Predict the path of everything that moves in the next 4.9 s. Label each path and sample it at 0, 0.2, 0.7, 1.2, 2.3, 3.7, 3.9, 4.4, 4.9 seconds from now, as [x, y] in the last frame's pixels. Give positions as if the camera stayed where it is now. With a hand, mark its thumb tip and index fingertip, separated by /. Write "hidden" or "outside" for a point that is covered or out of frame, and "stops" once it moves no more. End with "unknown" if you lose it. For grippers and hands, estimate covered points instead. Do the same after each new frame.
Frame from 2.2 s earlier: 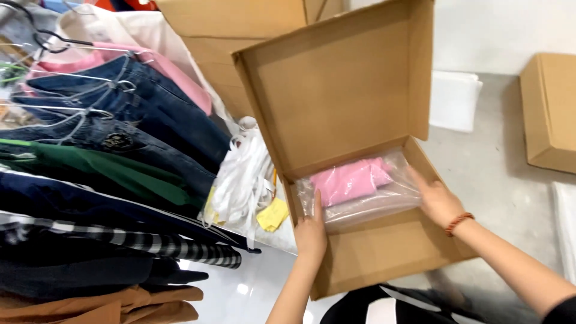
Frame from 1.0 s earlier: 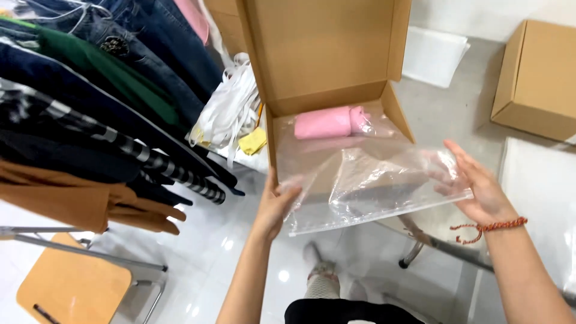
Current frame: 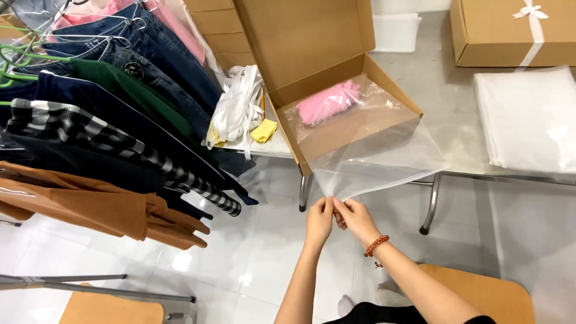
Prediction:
pink lace-trimmed top: [328, 103] [328, 103] [328, 103] [328, 103] [328, 103] [337, 84] [340, 91] [404, 106] [437, 64]
clear plastic zip bag: [356, 140] [357, 140] [350, 144] [360, 151] [385, 150] [370, 108] [369, 116] [325, 117] [328, 110]
left hand: [331, 195]/[336, 211] [327, 192]/[332, 205] [299, 189]/[293, 199] [396, 191]/[387, 171] [352, 149]/[344, 153] [279, 92]/[279, 98] [266, 99]/[265, 105] [238, 109]/[238, 115] [255, 109]/[251, 114]
right hand: [333, 198]/[334, 212] [345, 190]/[344, 202] [442, 160]/[439, 170] [459, 140]/[453, 151] [360, 139]/[372, 124] [338, 70]/[333, 75] [338, 79]/[333, 77] [396, 95]/[391, 92] [437, 60]/[447, 42]

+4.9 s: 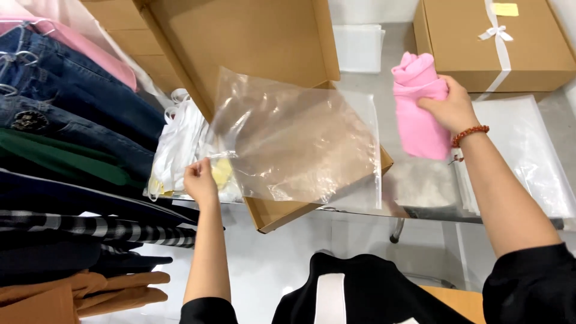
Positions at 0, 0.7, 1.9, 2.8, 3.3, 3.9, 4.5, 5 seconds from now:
pink lace-trimmed top: [420, 108] [212, 222] outside outside outside outside outside outside
clear plastic zip bag: [297, 144] [247, 202] stops
left hand: [207, 160]/[203, 164] [197, 221]/[163, 203] outside outside outside outside outside outside
right hand: [421, 105]/[432, 81] [240, 210]/[232, 188] outside outside outside outside outside outside

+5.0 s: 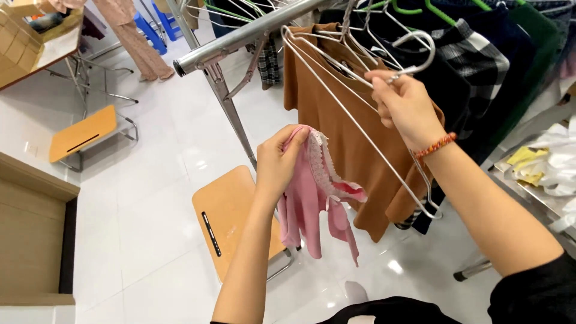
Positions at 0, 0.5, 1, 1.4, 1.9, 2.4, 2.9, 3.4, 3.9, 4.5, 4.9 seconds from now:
pink lace-trimmed top: [313, 191] [361, 226] [404, 253] [414, 242] [391, 234] [357, 227] [387, 219] [389, 220] [427, 225] [413, 243] [378, 222]
silver wire hanger: [371, 112] [487, 181] [554, 194] [565, 186] [457, 173] [438, 167] [450, 164] [466, 161] [466, 175] [432, 187] [363, 172]
left hand: [304, 132]/[310, 131] [368, 154]/[375, 152] [424, 170]/[432, 168] [429, 160]/[431, 157] [403, 158]/[407, 156] [293, 171]/[302, 169] [287, 169]/[297, 167] [285, 159]/[298, 167] [338, 177]/[340, 175] [361, 184]/[369, 178] [318, 179]/[323, 171]
right hand: [376, 81]/[369, 78] [532, 177]/[506, 192] outside/[569, 207] outside [471, 167]/[454, 184] [470, 136]/[454, 158] [487, 132]/[478, 148] [512, 131]/[497, 150] [480, 135]/[476, 145] [450, 170]/[441, 158] [512, 160]/[482, 183]

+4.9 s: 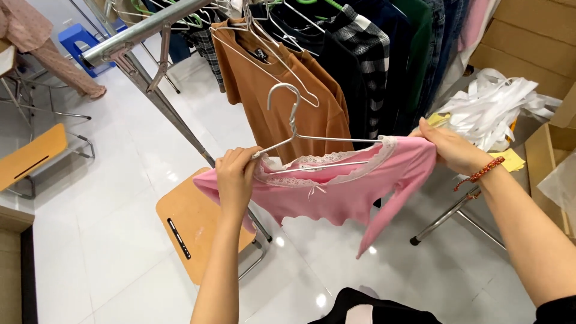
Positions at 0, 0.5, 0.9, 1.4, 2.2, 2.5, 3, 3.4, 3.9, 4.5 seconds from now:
pink lace-trimmed top: [320, 192] [307, 197] [318, 194] [324, 198] [320, 172] [306, 160] [254, 148] [238, 113] [255, 107] [373, 180]
silver wire hanger: [297, 147] [283, 153] [285, 155] [291, 149] [321, 108] [321, 95] [230, 77] [214, 25] [233, 38] [267, 58]
left hand: [258, 158]/[261, 151] [247, 168]/[251, 159] [252, 174]/[256, 163] [256, 163]/[261, 156] [242, 130]/[234, 110] [216, 121]/[217, 117] [222, 119]/[213, 103] [226, 127]/[226, 116] [255, 162]/[258, 154] [398, 206]/[406, 201]
right hand: [423, 121]/[406, 145] [406, 148]/[397, 152] [422, 145]/[416, 143] [413, 145]/[407, 130] [413, 128]/[410, 120] [412, 119]/[408, 114] [312, 116]/[299, 114] [268, 76]/[263, 67] [297, 114]/[297, 94] [466, 218]/[463, 211]

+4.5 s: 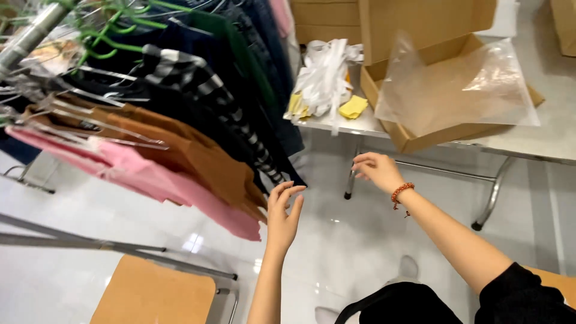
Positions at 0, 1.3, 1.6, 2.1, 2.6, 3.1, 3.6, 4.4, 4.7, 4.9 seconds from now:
clear plastic zip bag: [455, 88] [483, 106] [483, 109] [475, 117] [467, 111] [468, 106] [461, 104] [397, 133] [370, 128] [383, 120]
left hand: [301, 196]/[305, 188] [411, 126]/[410, 124] [384, 141]/[386, 136] [383, 140]/[378, 145] [377, 143]/[370, 140] [377, 139]/[370, 139] [371, 147]/[367, 152] [326, 110]/[327, 112] [334, 108]/[334, 110] [369, 97]/[368, 98]
right hand: [360, 166]/[356, 162] [544, 158]/[530, 162] [546, 164]/[537, 169] [539, 97]/[543, 96] [528, 93]/[529, 84] [405, 73]/[399, 68] [361, 92]/[362, 92] [413, 117]/[415, 118] [421, 119]/[415, 112] [392, 128]/[380, 107]

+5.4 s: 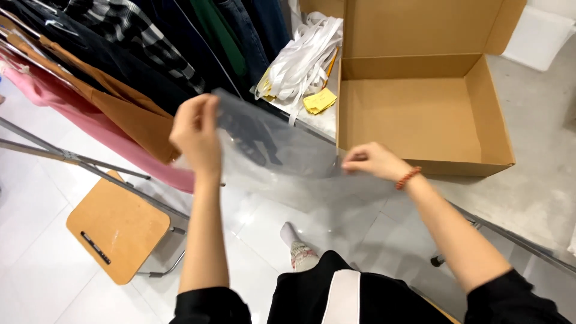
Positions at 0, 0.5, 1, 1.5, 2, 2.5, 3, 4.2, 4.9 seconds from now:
clear plastic zip bag: [275, 157] [315, 177] [369, 181] [302, 185] [298, 185] [299, 163] [269, 177] [253, 225] [294, 245]
left hand: [215, 98]/[216, 100] [220, 160]/[214, 161] [352, 135]/[350, 136] [328, 125]/[329, 130] [242, 121]/[250, 125] [214, 133]/[220, 132] [154, 151]/[166, 148] [141, 195]/[183, 185] [222, 201]/[231, 197]
right hand: [347, 169]/[345, 167] [408, 137]/[411, 127] [360, 136]/[360, 130] [335, 122]/[333, 125] [349, 141]/[348, 141] [408, 117]/[404, 123] [344, 169]/[343, 178] [329, 173]/[320, 187] [374, 190]/[363, 184]

